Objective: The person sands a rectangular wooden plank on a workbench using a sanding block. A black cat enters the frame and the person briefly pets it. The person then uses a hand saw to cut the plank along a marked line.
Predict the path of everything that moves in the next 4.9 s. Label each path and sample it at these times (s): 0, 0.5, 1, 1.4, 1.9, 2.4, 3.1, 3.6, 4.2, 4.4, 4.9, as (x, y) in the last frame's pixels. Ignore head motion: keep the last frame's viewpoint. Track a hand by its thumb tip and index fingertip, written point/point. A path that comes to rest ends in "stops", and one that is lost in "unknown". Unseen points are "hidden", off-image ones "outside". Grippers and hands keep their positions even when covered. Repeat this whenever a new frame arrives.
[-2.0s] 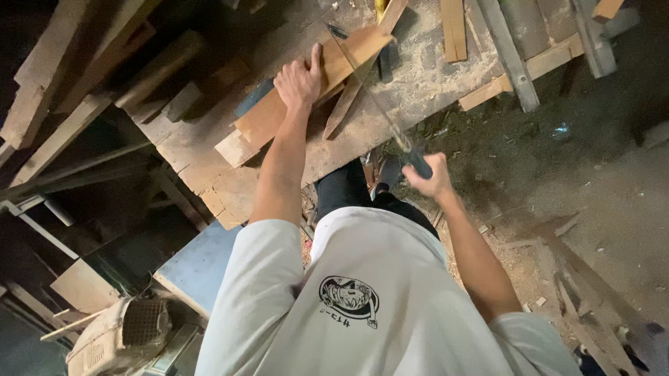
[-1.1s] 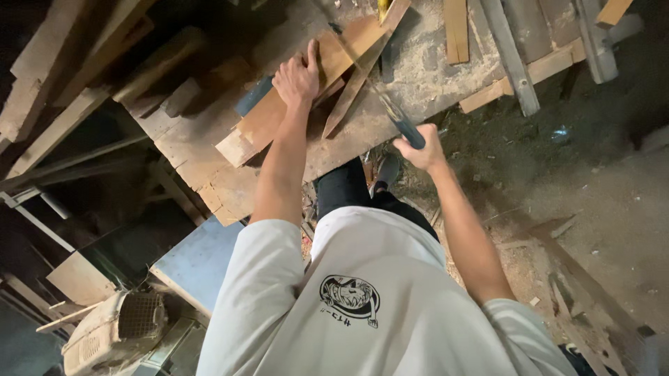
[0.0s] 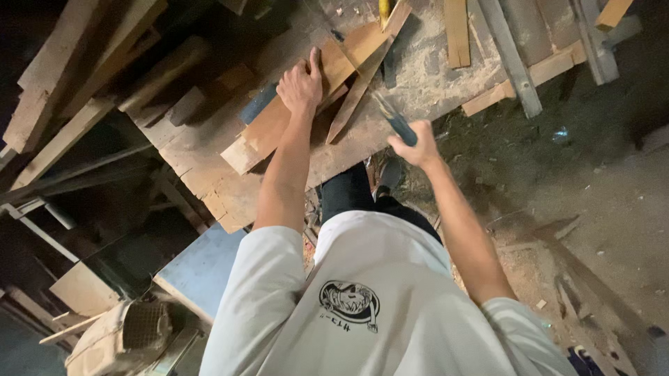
hand saw with dark blue handle: (366, 81) (361, 67) (366, 83) (397, 120) (389, 111) (389, 101) (389, 105) (388, 103) (392, 102) (407, 119) (395, 101)
right hand: (395, 138)/(407, 145) (391, 128)/(401, 136) (396, 141)/(409, 145) (426, 170)/(436, 178) (419, 166)/(429, 173) (418, 159)/(428, 163) (414, 161)/(425, 169) (413, 162)/(423, 169) (421, 159)/(432, 166) (438, 174)/(451, 180) (426, 152)/(437, 159)

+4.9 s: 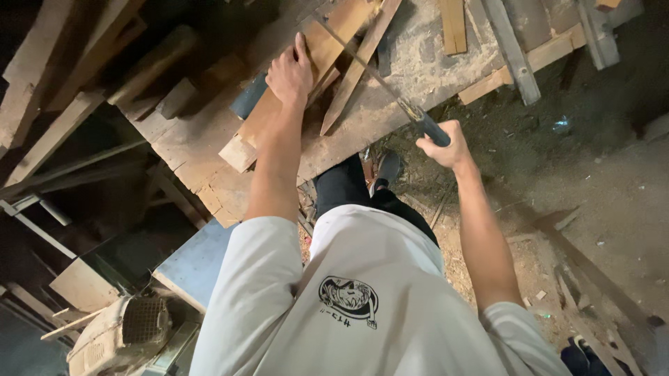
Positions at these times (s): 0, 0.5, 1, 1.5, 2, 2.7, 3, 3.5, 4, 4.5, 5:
hand saw with dark blue handle: (389, 90) (383, 92) (382, 98) (383, 96) (351, 69) (371, 99) (373, 93) (384, 108) (389, 110) (386, 101) (375, 80)
right hand: (421, 142)/(433, 149) (414, 147)/(427, 153) (409, 156)/(420, 163) (415, 151)/(429, 160) (377, 127)/(391, 134) (391, 156)/(400, 163) (392, 149)/(402, 158) (401, 166)/(411, 173) (410, 166)/(420, 171) (407, 155)/(415, 160) (393, 133)/(402, 141)

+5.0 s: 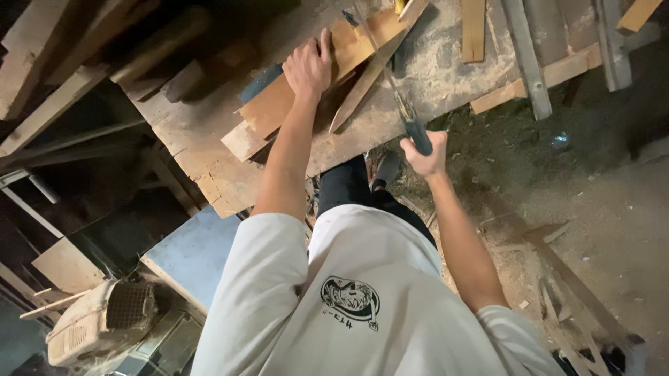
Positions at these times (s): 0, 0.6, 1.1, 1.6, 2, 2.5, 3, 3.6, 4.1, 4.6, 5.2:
hand saw with dark blue handle: (392, 84) (375, 66) (387, 84) (401, 102) (404, 106) (400, 109) (391, 74) (374, 64) (382, 76) (389, 86) (382, 77)
right hand: (405, 139)/(413, 147) (391, 121)/(400, 129) (404, 140)/(412, 152) (419, 159)/(428, 167) (423, 164)/(434, 170) (415, 166)/(423, 172) (407, 132)/(414, 139) (389, 118)/(399, 128) (400, 134)/(410, 143) (409, 145)/(420, 154) (402, 138)/(413, 148)

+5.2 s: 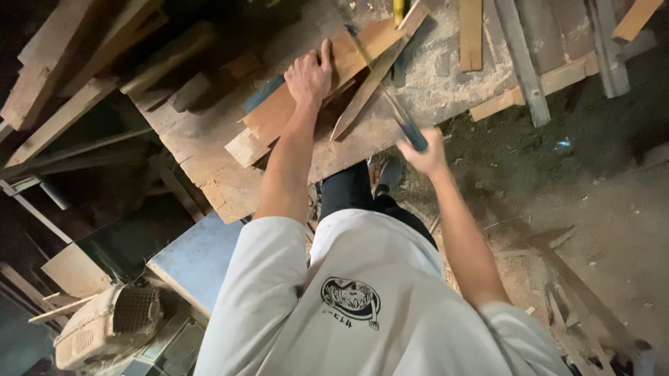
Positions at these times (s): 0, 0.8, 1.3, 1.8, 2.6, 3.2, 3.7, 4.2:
hand saw with dark blue handle: (380, 84) (401, 110) (382, 86) (375, 81) (408, 123) (404, 116) (408, 123) (406, 117)
right hand: (401, 142)/(412, 153) (421, 166)/(433, 173) (401, 146)/(413, 152) (397, 138)/(409, 145) (426, 180)/(438, 187) (423, 175)/(434, 183) (428, 180)/(438, 186) (424, 172)/(435, 179)

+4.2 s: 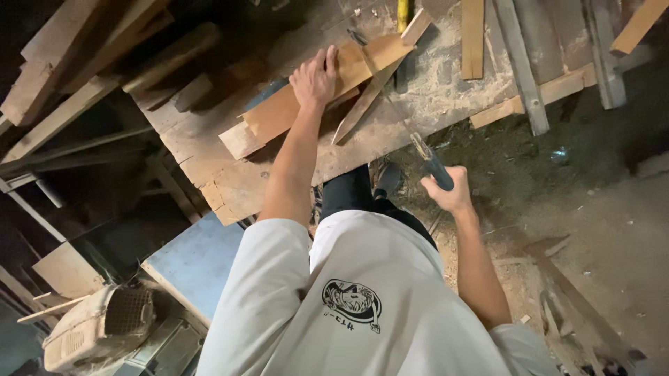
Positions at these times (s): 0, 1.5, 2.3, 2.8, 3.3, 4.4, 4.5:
hand saw with dark blue handle: (406, 123) (401, 119) (377, 85) (376, 76) (379, 83) (402, 120) (402, 110)
right hand: (423, 178)/(434, 186) (416, 172)/(427, 183) (397, 140)/(407, 148) (395, 136)/(407, 143) (397, 140)/(407, 151) (416, 175)/(426, 182) (416, 164)/(425, 172)

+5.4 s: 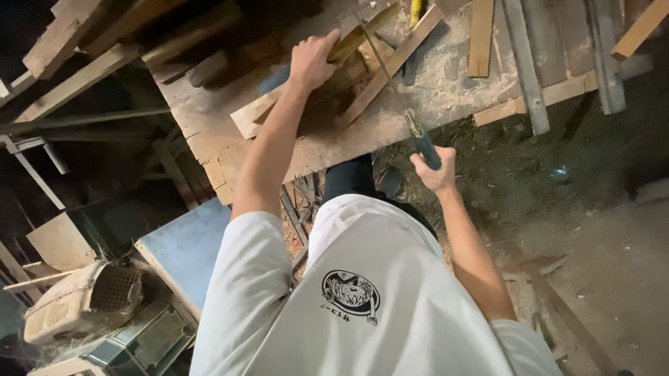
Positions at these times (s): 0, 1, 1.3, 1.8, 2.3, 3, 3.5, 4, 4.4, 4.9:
hand saw with dark blue handle: (400, 99) (411, 103) (396, 57) (375, 46) (377, 54) (388, 73) (395, 69) (375, 48) (375, 48) (382, 59)
thin orange-brown wooden plank: (324, 62) (321, 59) (324, 65) (328, 65) (327, 68) (328, 64) (327, 64) (325, 68) (326, 68) (333, 75)
left hand: (339, 63)/(335, 35) (332, 56)/(331, 40) (339, 64)/(337, 46) (355, 60)/(344, 50) (341, 60)/(344, 50) (339, 62)/(340, 54) (351, 58)/(342, 46) (349, 64)/(344, 47) (339, 61)/(343, 51) (354, 72)/(352, 60)
right hand: (415, 154)/(421, 163) (431, 160)/(440, 168) (406, 115)/(412, 127) (385, 101)/(393, 112) (386, 105)/(392, 116) (398, 127)/(406, 133) (406, 126)/(412, 136) (388, 102)/(395, 112) (384, 102)/(390, 113) (391, 111)/(398, 120)

